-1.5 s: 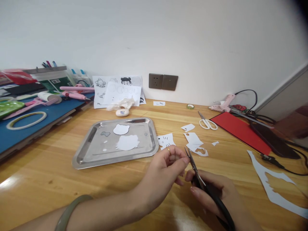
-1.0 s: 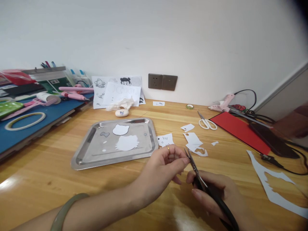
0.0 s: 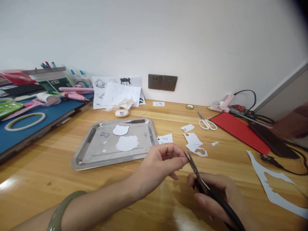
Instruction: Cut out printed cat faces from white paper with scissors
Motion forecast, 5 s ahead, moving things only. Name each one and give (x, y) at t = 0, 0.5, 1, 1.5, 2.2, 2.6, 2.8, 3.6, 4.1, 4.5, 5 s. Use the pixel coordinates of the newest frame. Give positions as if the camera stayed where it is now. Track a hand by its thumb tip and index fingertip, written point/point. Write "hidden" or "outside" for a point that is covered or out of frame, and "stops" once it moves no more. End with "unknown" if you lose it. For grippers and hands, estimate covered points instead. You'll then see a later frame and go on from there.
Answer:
black-handled scissors: (207, 189) (207, 189) (206, 189) (207, 189) (207, 189) (206, 189) (206, 189) (206, 188) (205, 187) (220, 177) (208, 181)
tiny black paper cutout: (189, 159) (188, 159) (188, 159) (188, 158) (185, 157) (185, 158) (184, 158) (185, 158) (185, 158) (190, 174) (190, 184)
left hand: (188, 159)/(188, 162) (187, 159)/(187, 163) (188, 160)/(186, 163) (187, 160)/(186, 163) (186, 159)/(183, 160) (185, 160)/(182, 161) (185, 160)/(182, 161) (185, 160)/(182, 162) (186, 160)/(183, 161) (189, 176)/(189, 176) (185, 187)/(189, 187)
right hand: (192, 195)/(192, 195) (191, 194)/(193, 196) (190, 194)/(194, 197) (190, 193)/(197, 200) (191, 195)/(194, 201) (190, 194)/(195, 201) (190, 194)/(194, 200) (190, 195)/(196, 203) (189, 192)/(196, 199) (194, 177)/(195, 164) (190, 180)/(190, 168)

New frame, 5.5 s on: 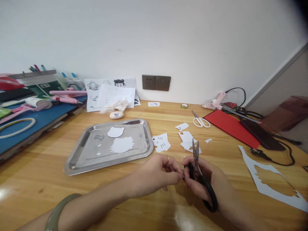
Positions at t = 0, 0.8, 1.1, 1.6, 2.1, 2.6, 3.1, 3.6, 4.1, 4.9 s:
black-handled scissors: (199, 174) (202, 172) (200, 173) (197, 175) (198, 174) (199, 172) (195, 182) stops
tiny black paper cutout: (183, 178) (184, 175) (185, 178) (182, 184) (183, 177) (183, 167) (178, 158) stops
left hand: (181, 177)/(182, 179) (184, 174)/(182, 176) (184, 178)/(182, 179) (181, 181)/(182, 184) (181, 176)/(181, 178) (183, 170)/(181, 172) (177, 159)/(178, 161) stops
right hand: (182, 177)/(182, 168) (183, 176)/(185, 162) (183, 176)/(184, 164) (180, 178)/(181, 169) (181, 177)/(182, 165) (183, 176)/(182, 171) (183, 188)/(178, 187) (182, 188)/(179, 189) (180, 186)/(184, 193) (180, 184)/(186, 193)

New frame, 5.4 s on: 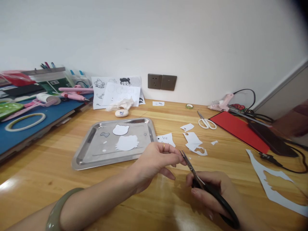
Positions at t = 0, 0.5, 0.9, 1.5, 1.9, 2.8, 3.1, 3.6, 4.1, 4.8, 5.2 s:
black-handled scissors: (202, 184) (201, 184) (201, 183) (210, 179) (204, 181) (207, 177) (207, 176) (204, 180) (201, 186) (200, 187) (198, 186)
tiny black paper cutout: (183, 158) (183, 157) (183, 157) (190, 182) (189, 185) (190, 179) (191, 179) (187, 161) (187, 159) (187, 162) (187, 163)
left hand: (184, 160)/(184, 163) (183, 160)/(185, 162) (183, 160)/(184, 163) (187, 183)/(188, 183) (187, 183)/(189, 185) (190, 180)/(191, 182) (191, 181)/(192, 184) (189, 163)/(186, 166) (188, 158)/(185, 162) (188, 163)/(184, 166) (186, 163)/(185, 169)
right hand: (187, 187)/(192, 195) (187, 186)/(193, 195) (185, 187)/(192, 196) (191, 179)/(189, 166) (190, 184)/(186, 172) (191, 177)/(189, 168) (190, 179)/(189, 168) (190, 181)/(184, 175) (188, 191)/(185, 191) (186, 196)/(182, 189) (187, 196)/(181, 189)

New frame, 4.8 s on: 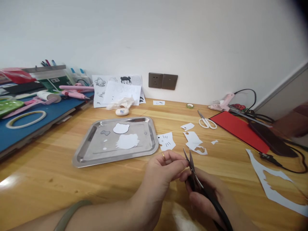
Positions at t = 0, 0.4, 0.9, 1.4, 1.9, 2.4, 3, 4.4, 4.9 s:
black-handled scissors: (200, 185) (198, 185) (198, 184) (200, 184) (201, 184) (202, 184) (201, 187) (214, 178) (210, 177)
tiny black paper cutout: (188, 161) (187, 161) (188, 161) (188, 161) (190, 161) (190, 161) (186, 162) (191, 170) (192, 176)
left hand: (188, 161)/(185, 164) (187, 162)/(185, 168) (188, 162)/(185, 166) (189, 163)/(187, 167) (191, 163)/(191, 166) (190, 162)/(190, 164) (188, 162)/(184, 163) (191, 169)/(191, 171) (192, 176)/(190, 178)
right hand: (186, 194)/(182, 187) (187, 194)/(181, 187) (186, 193)/(181, 187) (188, 194)/(188, 191) (189, 194)/(192, 194) (190, 195)/(193, 193) (188, 198)/(190, 195) (193, 175)/(194, 161) (192, 176)/(192, 163)

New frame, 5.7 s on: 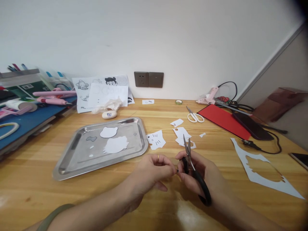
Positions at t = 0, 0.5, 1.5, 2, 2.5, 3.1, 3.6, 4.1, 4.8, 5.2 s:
black-handled scissors: (192, 169) (192, 169) (195, 167) (188, 176) (189, 177) (194, 180) stops
tiny black paper cutout: (177, 171) (178, 175) (176, 164) (171, 152) (172, 155) (168, 156) (167, 155) (168, 154) (167, 154) (168, 157)
left hand: (176, 170)/(175, 174) (179, 176)/(179, 179) (176, 165)/(175, 168) (172, 152)/(170, 155) (173, 155)/(172, 158) (169, 158)/(169, 159) stops
right hand: (178, 173)/(177, 161) (178, 173)/(178, 161) (179, 173)/(176, 166) (176, 185)/(176, 185) (177, 187)/(176, 187) (187, 195)/(184, 197) (183, 192)/(183, 197) (178, 189)/(184, 197) (178, 188)/(189, 197) (180, 190)/(184, 195)

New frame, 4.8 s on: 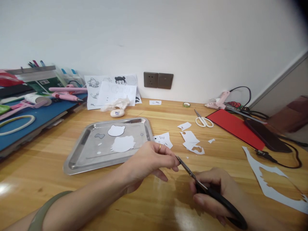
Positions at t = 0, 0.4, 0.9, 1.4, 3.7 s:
black-handled scissors: (203, 187) (204, 188) (203, 171) (199, 170) hidden
tiny black paper cutout: (179, 160) (180, 162) (159, 144) hidden hidden
left hand: (180, 163)/(180, 166) (179, 164)/(179, 166) (157, 145)/(156, 147) (126, 150)/(125, 153) unknown
right hand: (187, 196)/(199, 207) (191, 199)/(194, 204) (188, 176)/(190, 182) (185, 173)/(189, 180) unknown

